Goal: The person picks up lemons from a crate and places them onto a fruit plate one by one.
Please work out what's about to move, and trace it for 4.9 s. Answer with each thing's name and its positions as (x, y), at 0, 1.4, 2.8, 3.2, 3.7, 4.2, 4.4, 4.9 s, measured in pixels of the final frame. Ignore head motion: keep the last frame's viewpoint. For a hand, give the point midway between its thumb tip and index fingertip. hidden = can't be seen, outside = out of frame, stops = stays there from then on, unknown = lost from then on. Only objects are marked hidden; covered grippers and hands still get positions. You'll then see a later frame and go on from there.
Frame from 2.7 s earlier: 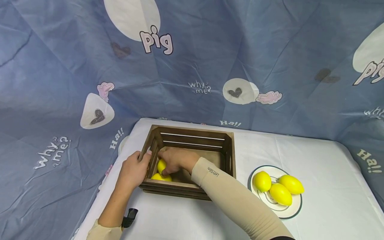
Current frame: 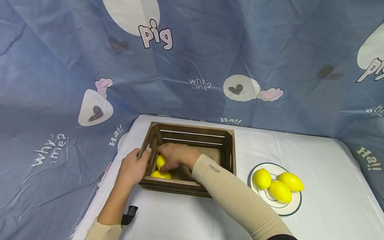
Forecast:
yellow lemon: (161, 162) (182, 145) (269, 187) (267, 196) (265, 197) (264, 197) (265, 198) (268, 202)
right hand: (156, 161) (175, 147) (262, 184) (261, 192) (259, 194) (258, 193) (260, 194) (264, 188)

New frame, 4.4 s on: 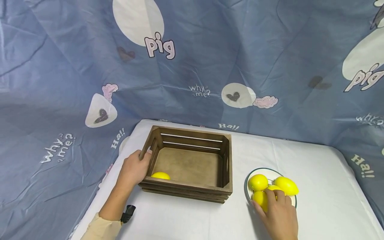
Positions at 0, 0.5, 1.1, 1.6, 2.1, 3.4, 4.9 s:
yellow lemon: (260, 201) (263, 203) (266, 207) stops
yellow lemon: (160, 177) (160, 177) (160, 177) (160, 177) (160, 177) (155, 175) (203, 152)
right hand: (256, 197) (259, 190) (248, 155) (193, 143) (166, 160) (155, 178) (194, 154)

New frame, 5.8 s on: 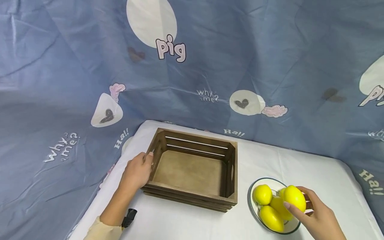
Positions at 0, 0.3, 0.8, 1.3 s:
yellow lemon: (294, 199) (302, 213) (300, 222) (295, 220)
right hand: (286, 194) (297, 210) (296, 222) (292, 220)

